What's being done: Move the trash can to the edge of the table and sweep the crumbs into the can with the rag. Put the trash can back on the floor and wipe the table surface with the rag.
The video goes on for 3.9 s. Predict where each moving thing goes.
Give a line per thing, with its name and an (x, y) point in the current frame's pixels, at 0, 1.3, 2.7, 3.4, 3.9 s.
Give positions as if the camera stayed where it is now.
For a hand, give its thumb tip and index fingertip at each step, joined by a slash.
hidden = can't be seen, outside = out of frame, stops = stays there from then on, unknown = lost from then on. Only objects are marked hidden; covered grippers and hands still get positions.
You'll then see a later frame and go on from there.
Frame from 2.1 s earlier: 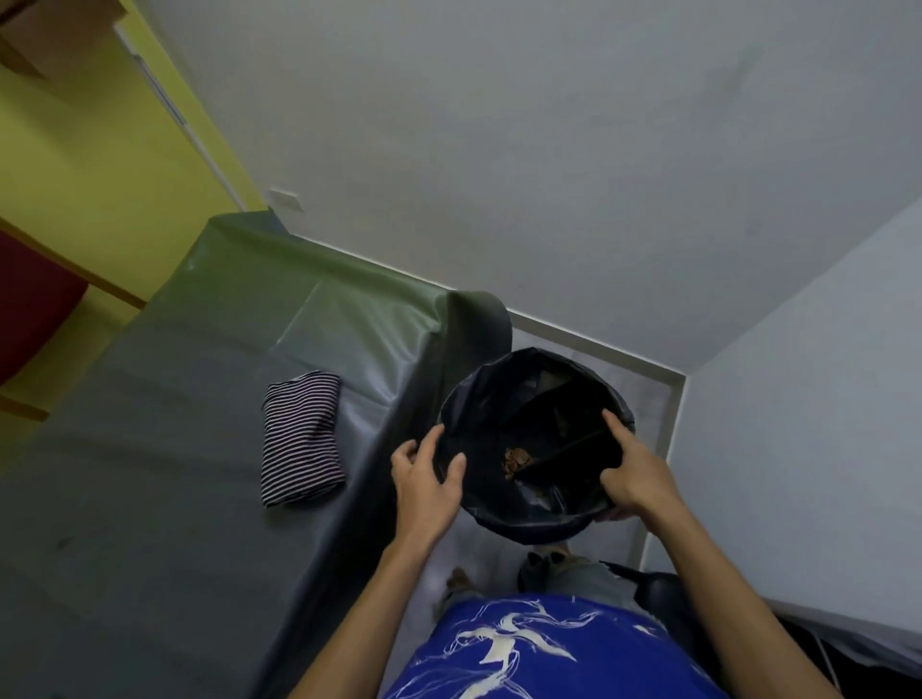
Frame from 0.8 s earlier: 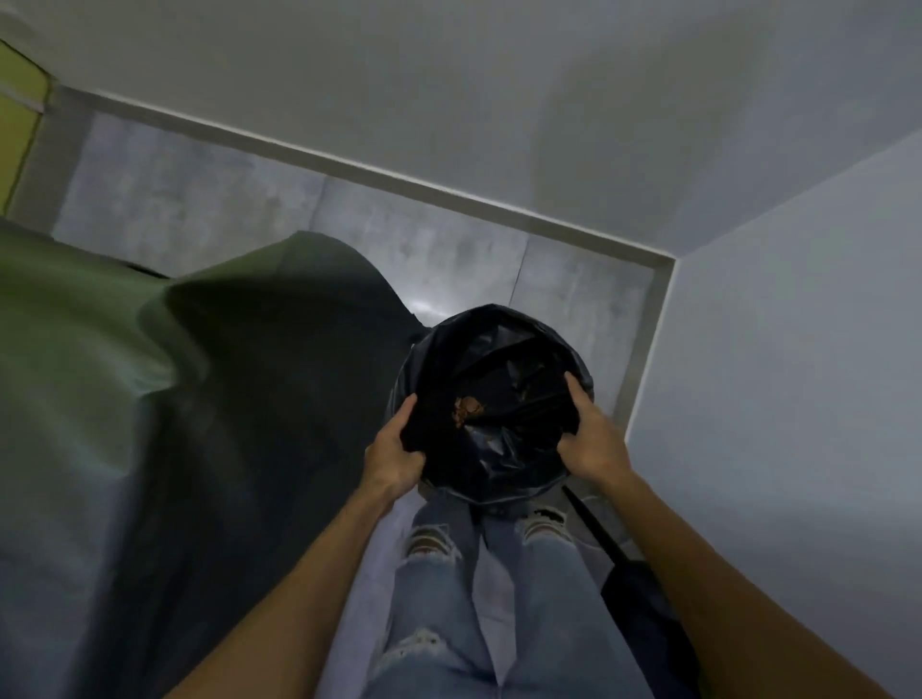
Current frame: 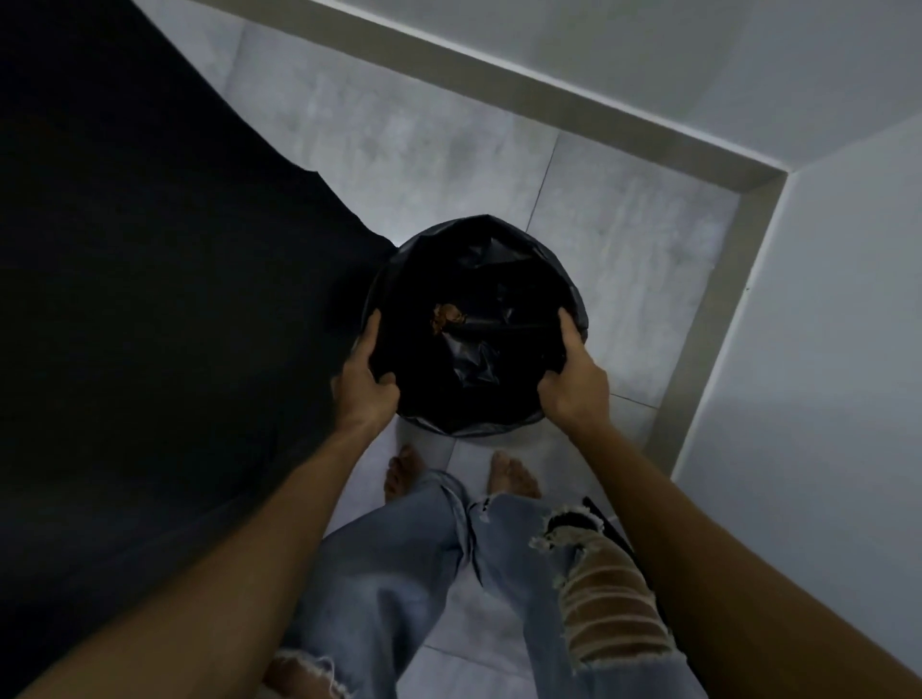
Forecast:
round trash can with black liner: (477, 326) (352, 533) stops

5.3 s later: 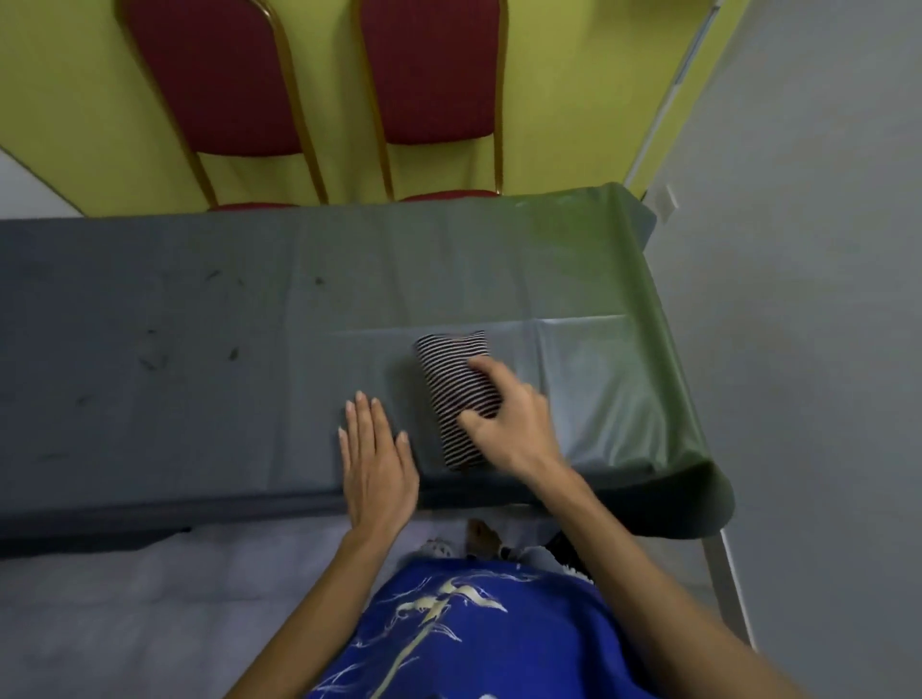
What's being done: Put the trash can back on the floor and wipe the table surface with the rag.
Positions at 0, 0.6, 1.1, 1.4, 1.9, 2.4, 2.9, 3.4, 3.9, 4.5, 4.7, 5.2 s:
black and white striped rag: (460, 396) (314, 430) (351, 274) (212, 410) (297, 252) (202, 373) (235, 214) (164, 413) (114, 387) (97, 371) (31, 501) (69, 349)
left hand: (397, 434)/(367, 403) (253, 461)/(217, 445) (253, 458)/(215, 443) (222, 437)/(182, 419) (220, 432)/(183, 419) (220, 431)/(197, 425) (220, 424)/(180, 412) (168, 463)/(120, 473) (143, 478)/(88, 492) (113, 493)/(37, 502) (99, 505)/(78, 504) (91, 489)/(35, 499)
right hand: (466, 413)/(472, 358) (314, 476)/(297, 423) (349, 280)/(340, 248) (228, 433)/(202, 403) (316, 260)/(289, 237) (233, 376)/(185, 366) (228, 207)/(210, 182) (192, 415)/(142, 406) (116, 387)/(72, 360) (98, 373)/(60, 342) (50, 501)/outside (63, 349)/(41, 317)

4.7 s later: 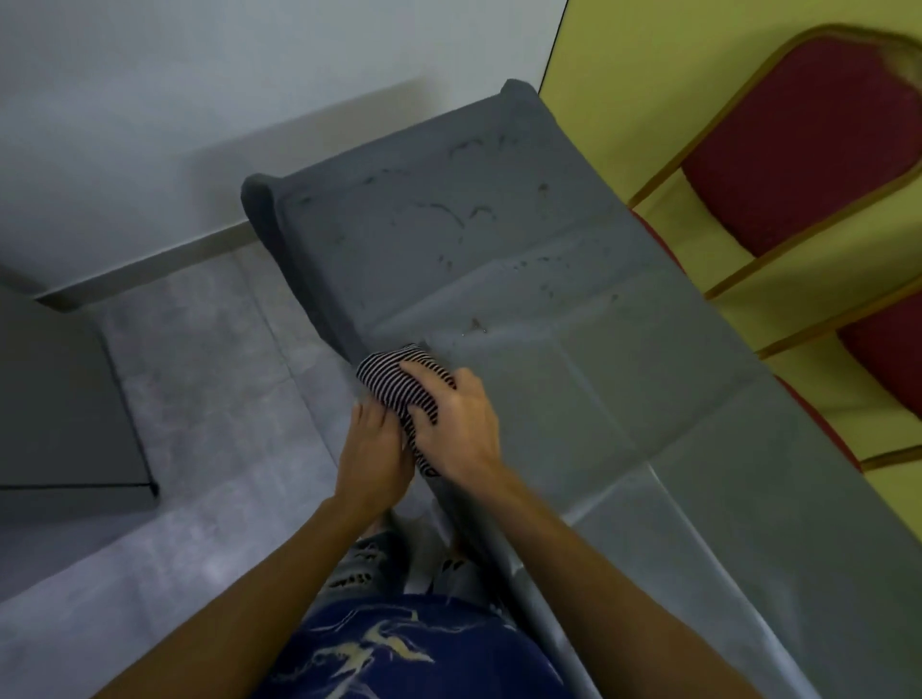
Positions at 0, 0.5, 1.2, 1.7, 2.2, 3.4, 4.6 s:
black and white striped rag: (405, 395) (524, 305) (573, 275) (628, 257) (494, 278) (409, 272) (349, 277)
left hand: (420, 434)/(404, 403) (434, 428)/(396, 376) (474, 352)/(465, 319) (493, 347)/(480, 307) (492, 350)/(475, 315) (383, 346)/(331, 297) (385, 352)/(316, 296)
right hand: (411, 406)/(408, 357) (524, 304)/(537, 265) (576, 277)/(588, 237) (639, 260)/(645, 223) (505, 291)/(492, 251) (407, 274)/(414, 226) (363, 291)/(354, 240)

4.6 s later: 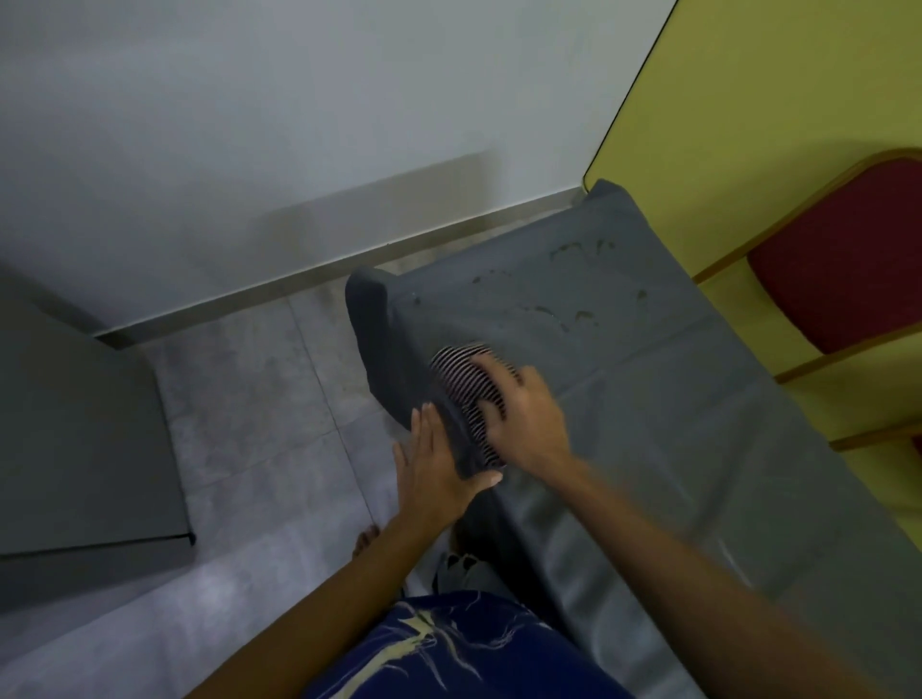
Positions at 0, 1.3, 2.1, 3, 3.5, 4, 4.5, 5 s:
black and white striped rag: (471, 392) (464, 295) (449, 304) (643, 283) (649, 292) (551, 264) (612, 204) (669, 223)
left hand: (502, 470)/(429, 402) (481, 402)/(423, 338) (485, 395)/(423, 339) (492, 327)/(469, 293) (529, 296)/(506, 264) stops
right hand: (483, 406)/(479, 357) (460, 300)/(472, 256) (458, 316)/(454, 281) (643, 292)/(662, 254) (660, 309)/(659, 271) (560, 278)/(549, 248) (614, 214)/(619, 175) (667, 220)/(680, 193)

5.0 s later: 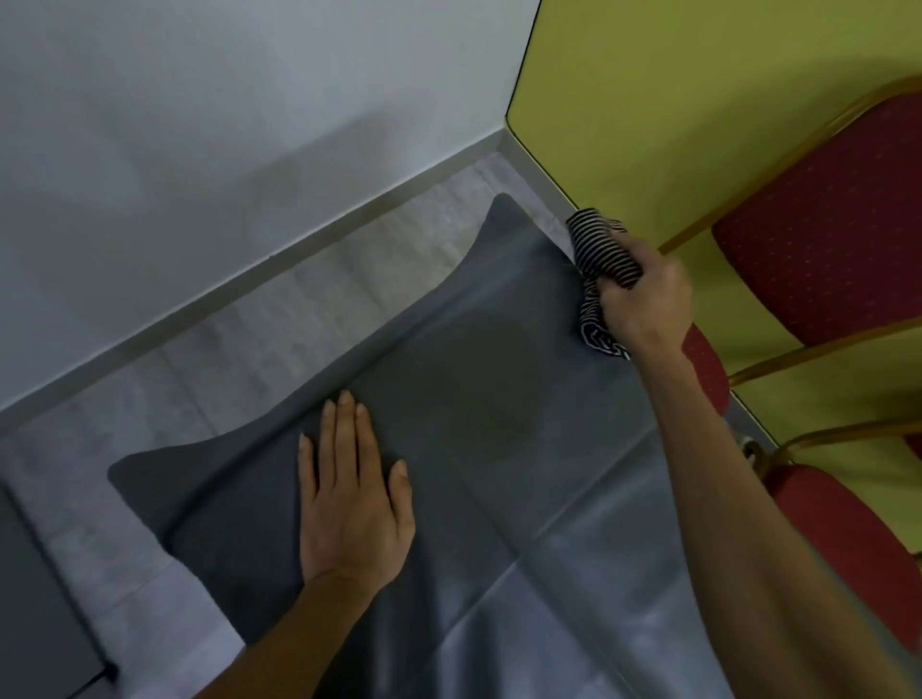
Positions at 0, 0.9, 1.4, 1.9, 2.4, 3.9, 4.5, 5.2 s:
black and white striped rag: (604, 277) (540, 327) (314, 489) (474, 364) (405, 409) (222, 555) (248, 543) (333, 573)
left hand: (393, 463)/(352, 412) (392, 465)/(351, 416) (274, 563)/(253, 502) (245, 598)/(197, 534) (226, 621)/(177, 552) (228, 613)/(191, 547) (228, 620)/(193, 546) (223, 621)/(188, 551)
right hand: (600, 276)/(616, 227) (547, 333)/(557, 278) (323, 512)/(313, 438) (471, 367)/(491, 309) (404, 407)/(413, 349) (237, 578)/(225, 506) (272, 561)/(252, 494) (350, 597)/(346, 525)

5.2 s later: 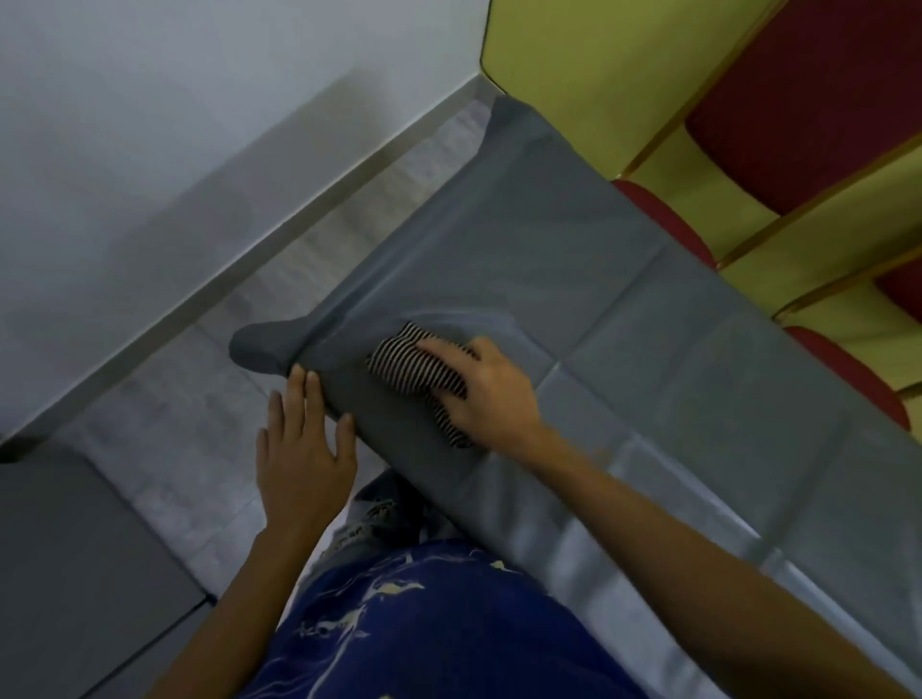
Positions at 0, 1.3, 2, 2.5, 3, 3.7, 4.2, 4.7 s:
black and white striped rag: (422, 373) (376, 310) (426, 263) (592, 132) (551, 261) (645, 383) (518, 416) (578, 457)
left hand: (347, 416)/(308, 378) (412, 375)/(382, 338) (439, 309)/(412, 282) (441, 307)/(409, 273) (442, 309)/(410, 272) (441, 311)/(412, 275) (477, 424)/(462, 375) (481, 427)/(462, 375)
right hand: (437, 390)/(426, 336) (387, 333)/(373, 285) (442, 278)/(425, 228) (597, 134)/(606, 99) (556, 272)/(573, 232) (648, 395)/(681, 363) (521, 438)/(541, 384) (575, 470)/(613, 426)

